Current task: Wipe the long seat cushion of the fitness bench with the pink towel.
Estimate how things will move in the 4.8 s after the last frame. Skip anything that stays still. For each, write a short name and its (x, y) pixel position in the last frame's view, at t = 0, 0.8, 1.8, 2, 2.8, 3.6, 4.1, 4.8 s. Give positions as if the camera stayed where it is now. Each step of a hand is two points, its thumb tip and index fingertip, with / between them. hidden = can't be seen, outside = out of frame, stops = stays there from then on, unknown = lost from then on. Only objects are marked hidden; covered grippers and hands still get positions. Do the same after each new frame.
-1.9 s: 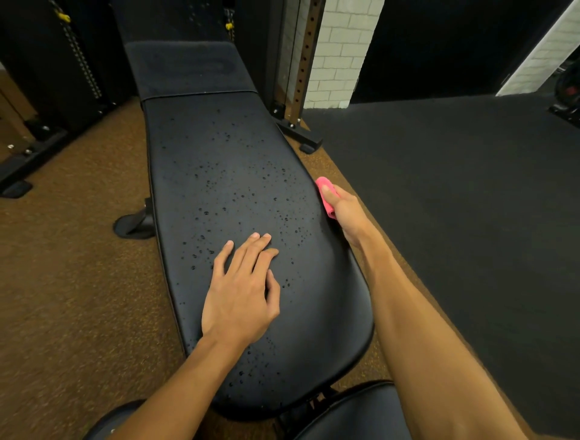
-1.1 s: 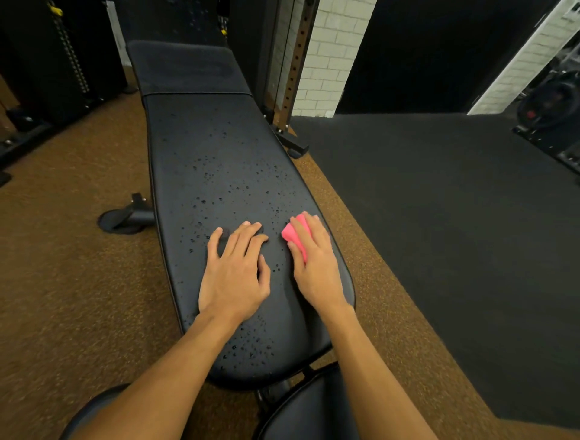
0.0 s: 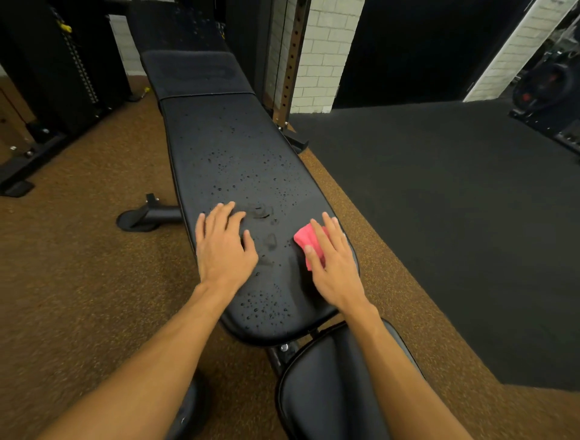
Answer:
pink towel: (308, 241) (296, 235) (275, 232) (291, 237) (270, 232) (283, 233) (280, 264) (295, 307)
left hand: (245, 230)/(238, 211) (227, 220)/(217, 199) (227, 220)/(218, 197) (226, 219)/(218, 197) (224, 219)/(217, 199) (224, 219)/(218, 199) stops
right hand: (310, 244)/(315, 219) (293, 239)/(301, 223) (273, 239)/(279, 219) (290, 240)/(295, 220) (269, 237)/(273, 216) (282, 240)/(291, 219) (283, 261)/(282, 239) (291, 316)/(296, 285)

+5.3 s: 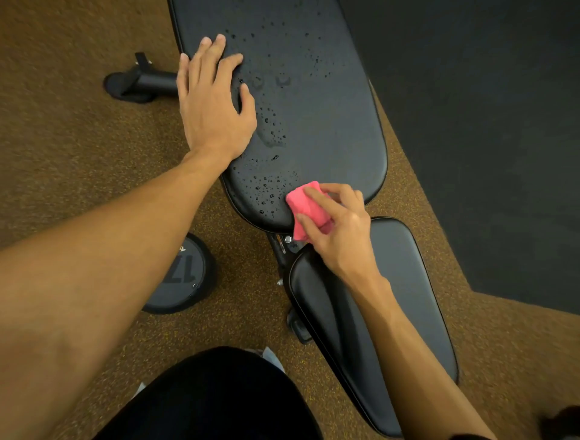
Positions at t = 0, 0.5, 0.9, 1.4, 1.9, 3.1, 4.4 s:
pink towel: (307, 208) (310, 202) (305, 209) (286, 219) (277, 216) (282, 191) (269, 173)
right hand: (303, 215)/(311, 188) (305, 205)/(317, 181) (301, 215)/(314, 192) (281, 226)/(298, 202) (275, 222)/(288, 198) (285, 197)/(290, 175) (269, 183)/(279, 149)

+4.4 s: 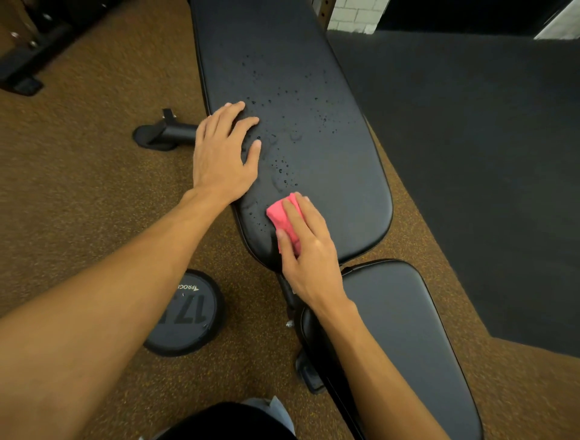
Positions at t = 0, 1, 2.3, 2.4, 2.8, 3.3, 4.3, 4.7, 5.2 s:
pink towel: (283, 218) (247, 233) (279, 185) (286, 195) (278, 184) (289, 175) (285, 151) (284, 156) (260, 149)
left hand: (255, 138)/(250, 116) (241, 127)/(237, 104) (240, 127)/(241, 105) (240, 126)/(241, 103) (240, 127)/(241, 104) (238, 127)/(240, 103) (237, 128)/(240, 106) (231, 134)/(232, 113) (221, 133)/(223, 108)
right hand: (282, 228)/(292, 196) (256, 249)/(247, 222) (279, 195)/(283, 173) (285, 202)/(290, 179) (278, 192)/(282, 168) (288, 181)/(293, 160) (284, 158)/(291, 138) (285, 163)/(292, 142) (260, 158)/(268, 139)

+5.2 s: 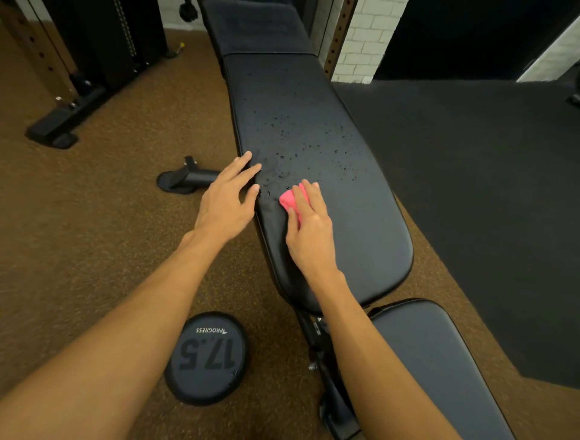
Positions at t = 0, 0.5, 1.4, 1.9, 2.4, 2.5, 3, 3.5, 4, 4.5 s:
pink towel: (291, 199) (271, 199) (277, 235) (280, 258) (283, 278) (276, 268) (286, 293) (263, 236) (256, 214) (248, 191)
left hand: (256, 186)/(258, 164) (248, 190)/(254, 169) (261, 222)/(261, 217) (265, 245)/(256, 232) (277, 271)/(253, 260) (263, 257)/(246, 250) (262, 283)/(271, 278) (256, 233)/(250, 226) (247, 211)/(248, 213) (247, 187)/(244, 188)
right hand: (292, 207)/(297, 189) (274, 211)/(276, 191) (288, 249)/(289, 216) (310, 266)/(302, 251) (315, 212)/(303, 201) (308, 199)/(297, 193) (304, 194)/(298, 186) (304, 196)/(298, 186) (302, 194)/(298, 186) (305, 189)/(302, 187)

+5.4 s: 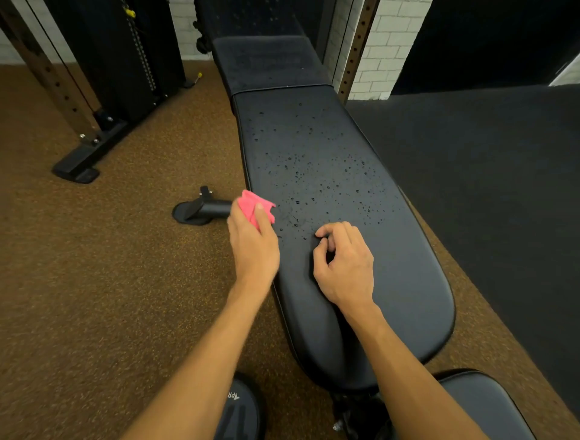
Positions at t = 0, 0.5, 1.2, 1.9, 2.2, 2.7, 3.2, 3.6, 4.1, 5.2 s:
pink towel: (256, 208) (272, 215) (283, 236) (282, 234) (297, 231) (306, 207) (286, 199) (295, 207) (304, 239) (353, 219)
left hand: (257, 207)/(240, 201) (276, 225)/(257, 197) (259, 250)/(246, 207) (255, 164)/(238, 166) (254, 166)/(248, 163) (254, 166)/(246, 162) (252, 168)/(247, 162) (253, 167)/(248, 162) (261, 173)/(238, 172) (271, 178)/(240, 159)
right hand: (326, 239)/(322, 239) (330, 241)/(326, 241) (333, 246)/(326, 238) (272, 242)/(285, 211) (297, 239)/(308, 210) (306, 210)/(313, 186) (289, 205)/(292, 179) (297, 211)/(300, 186) (309, 242)/(307, 216) (355, 221)/(360, 199)

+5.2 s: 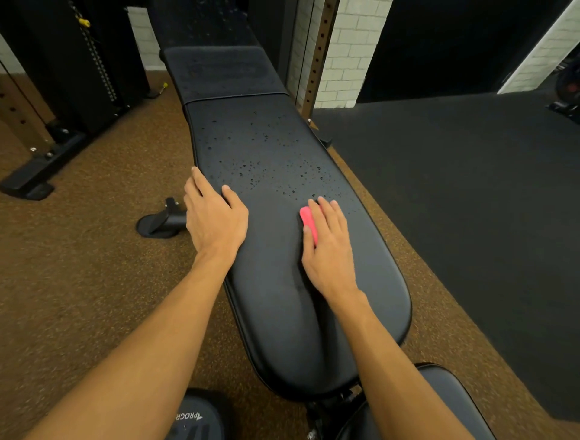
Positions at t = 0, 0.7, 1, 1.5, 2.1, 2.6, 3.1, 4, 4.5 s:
pink towel: (309, 223) (310, 243) (327, 209) (329, 214) (344, 216) (336, 199) (314, 192) (324, 195) (333, 197)
left hand: (224, 186)/(191, 168) (263, 184)/(248, 159) (264, 183)/(248, 158) (264, 182)/(249, 157) (264, 180)/(249, 156) (265, 180)/(249, 156) (262, 181)/(247, 156) (261, 180)/(247, 155) (250, 171)/(242, 152)
right hand: (310, 225)/(315, 203) (313, 247)/(312, 221) (328, 212)/(332, 191) (330, 217)/(334, 195) (344, 218)/(346, 197) (339, 201)/(343, 182) (316, 195)/(320, 177) (326, 197)/(326, 177) (334, 198)/(336, 179)

